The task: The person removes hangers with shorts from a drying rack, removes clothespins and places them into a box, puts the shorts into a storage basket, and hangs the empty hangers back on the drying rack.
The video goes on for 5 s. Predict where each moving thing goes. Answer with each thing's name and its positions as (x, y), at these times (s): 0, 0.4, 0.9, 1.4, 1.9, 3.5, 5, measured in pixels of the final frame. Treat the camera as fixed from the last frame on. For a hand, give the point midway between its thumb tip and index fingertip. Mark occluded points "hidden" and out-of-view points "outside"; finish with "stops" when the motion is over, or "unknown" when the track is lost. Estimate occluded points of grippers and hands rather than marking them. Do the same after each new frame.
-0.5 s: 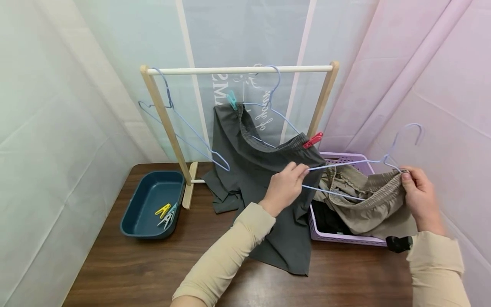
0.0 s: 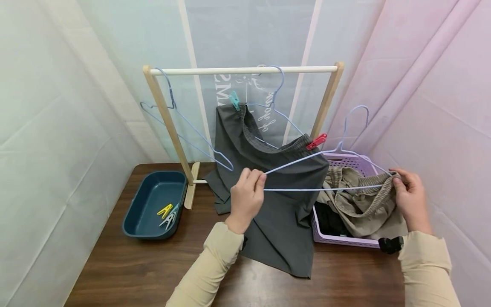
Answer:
light blue wire hanger: (330, 168) (294, 154) (243, 139) (182, 141) (179, 143) (178, 136) (192, 127)
left hand: (269, 178) (226, 190) (182, 200) (130, 208) (137, 209) (142, 190) (170, 161)
right hand: (401, 173) (389, 182) (393, 194) unknown

